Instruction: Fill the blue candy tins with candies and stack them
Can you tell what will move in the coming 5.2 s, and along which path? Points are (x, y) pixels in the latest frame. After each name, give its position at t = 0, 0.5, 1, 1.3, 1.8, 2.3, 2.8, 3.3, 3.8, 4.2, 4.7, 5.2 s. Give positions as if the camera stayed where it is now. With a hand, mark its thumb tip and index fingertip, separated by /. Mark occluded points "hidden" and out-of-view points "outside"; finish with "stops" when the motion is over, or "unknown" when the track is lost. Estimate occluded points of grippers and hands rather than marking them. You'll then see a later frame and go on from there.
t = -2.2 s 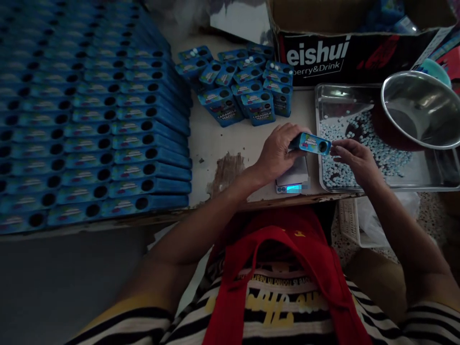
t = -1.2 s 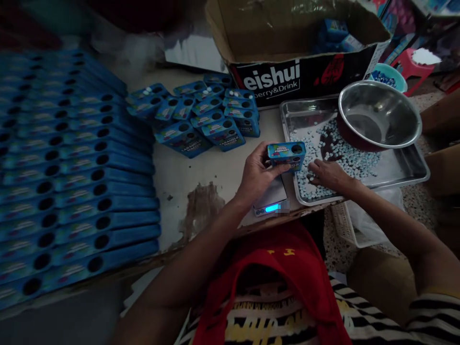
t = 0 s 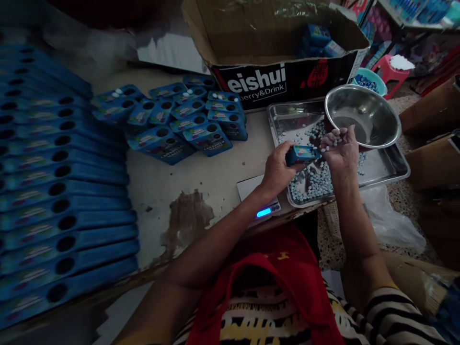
blue candy tin: (303, 154) (246, 187) (249, 191) (249, 191) (249, 191) (249, 191) (253, 188) (276, 168) (291, 151) (248, 178) (251, 187) (251, 187)
handful of pale blue candies: (333, 140) (317, 170) (289, 171) (281, 173) (280, 171) hidden hidden hidden hidden hidden hidden hidden
left hand: (302, 165)/(298, 149) (257, 194)/(242, 182) (213, 212)/(196, 192) (197, 210)/(178, 193) (229, 200)/(212, 178) (241, 200)/(226, 181) (256, 199)/(241, 177) (268, 169)/(278, 164) (284, 153)/(289, 146) (255, 183)/(239, 173) (226, 206)/(205, 185) (210, 210)/(197, 196)
right hand: (349, 112)/(338, 132) (306, 161)/(309, 161) (281, 167)/(281, 165) (273, 165)/(272, 161) (268, 163)/(271, 164) (243, 178)/(256, 177) (258, 168)/(273, 167) (296, 152)/(296, 151) unknown

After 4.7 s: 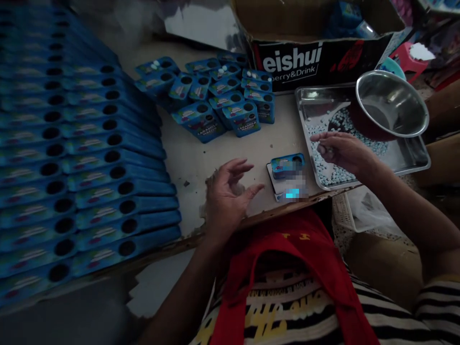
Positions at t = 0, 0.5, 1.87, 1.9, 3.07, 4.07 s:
blue candy tin: (288, 167) (288, 167) (324, 143) (324, 141) (282, 168) (300, 146)
left hand: (265, 183)/(246, 161) (253, 184)/(242, 171) (318, 141)/(325, 137) (316, 141)/(321, 135) (254, 176)/(230, 162) (314, 160)/(320, 162)
right hand: (313, 142)/(315, 141) (297, 147)/(307, 149) (325, 135)/(322, 136) (325, 135)/(323, 136) (312, 139)/(314, 143) (325, 138)/(312, 147)

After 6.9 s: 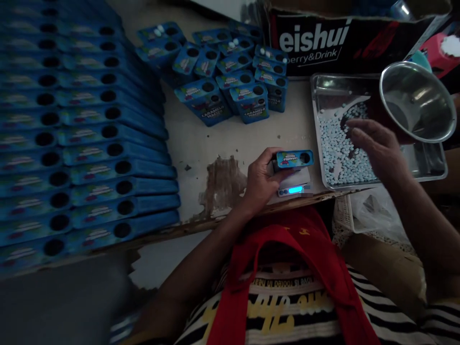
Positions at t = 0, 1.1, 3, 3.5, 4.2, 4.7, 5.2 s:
blue candy tin: (293, 160) (290, 155) (252, 128) (290, 160) stops
left hand: (293, 167)/(285, 154) (290, 166)/(279, 150) (268, 143)/(255, 112) (290, 171)/(292, 150) (263, 168)/(268, 150) (279, 168)/(287, 144) (284, 174)/(289, 145)
right hand: (348, 132)/(345, 126) (330, 133)/(327, 138) unknown

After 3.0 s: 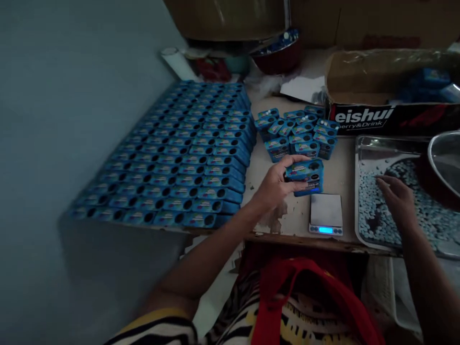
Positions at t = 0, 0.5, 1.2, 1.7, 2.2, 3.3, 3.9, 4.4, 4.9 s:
blue candy tin: (305, 176) (326, 202) (328, 205) (328, 205) (327, 203) (330, 200) (342, 194) stops
left hand: (312, 187)/(308, 163) (324, 212)/(329, 194) (304, 205)/(311, 192) (316, 208)/(327, 190) (319, 213)/(328, 190) (332, 206)/(328, 193) (332, 197)/(346, 189) (331, 198)/(351, 194) (330, 198)/(343, 190)

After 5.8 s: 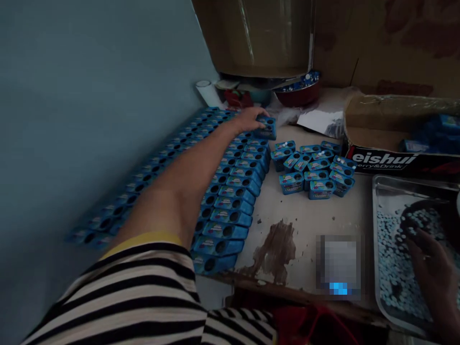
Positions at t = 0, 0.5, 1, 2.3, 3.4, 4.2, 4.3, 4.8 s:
blue candy tin: (282, 157) (282, 157) (282, 157) (316, 222) (354, 268) stops
left hand: (276, 123)/(269, 119) (279, 128)/(275, 130) unknown
right hand: (408, 241)/(412, 230) (405, 237)/(407, 228) (405, 238)/(405, 231) (430, 231)/(426, 221) unknown

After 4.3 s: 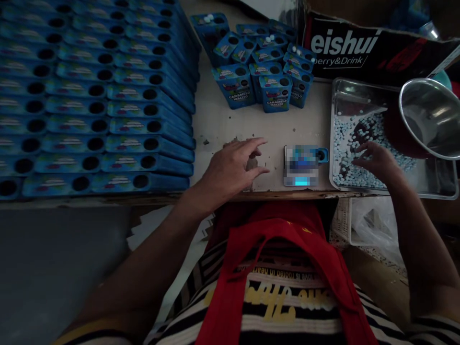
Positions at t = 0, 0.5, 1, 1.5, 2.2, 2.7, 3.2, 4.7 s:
blue candy tin: (310, 156) (310, 156) (310, 156) (310, 156) (310, 156) (309, 159) (354, 135) (329, 124)
left hand: (264, 169)/(267, 142) (273, 172)/(275, 147) (274, 168)/(274, 153) (261, 166)/(263, 153) (253, 164)/(256, 152) (300, 171)/(293, 149) (334, 139)/(350, 138) (329, 135)/(322, 120)
right hand: (350, 161)/(356, 153) (358, 149)/(362, 144) (338, 151)/(341, 148) (337, 145)/(332, 150) (327, 147)/(319, 153) (345, 152)/(343, 144) (365, 133)/(353, 141) (348, 129)/(327, 122)

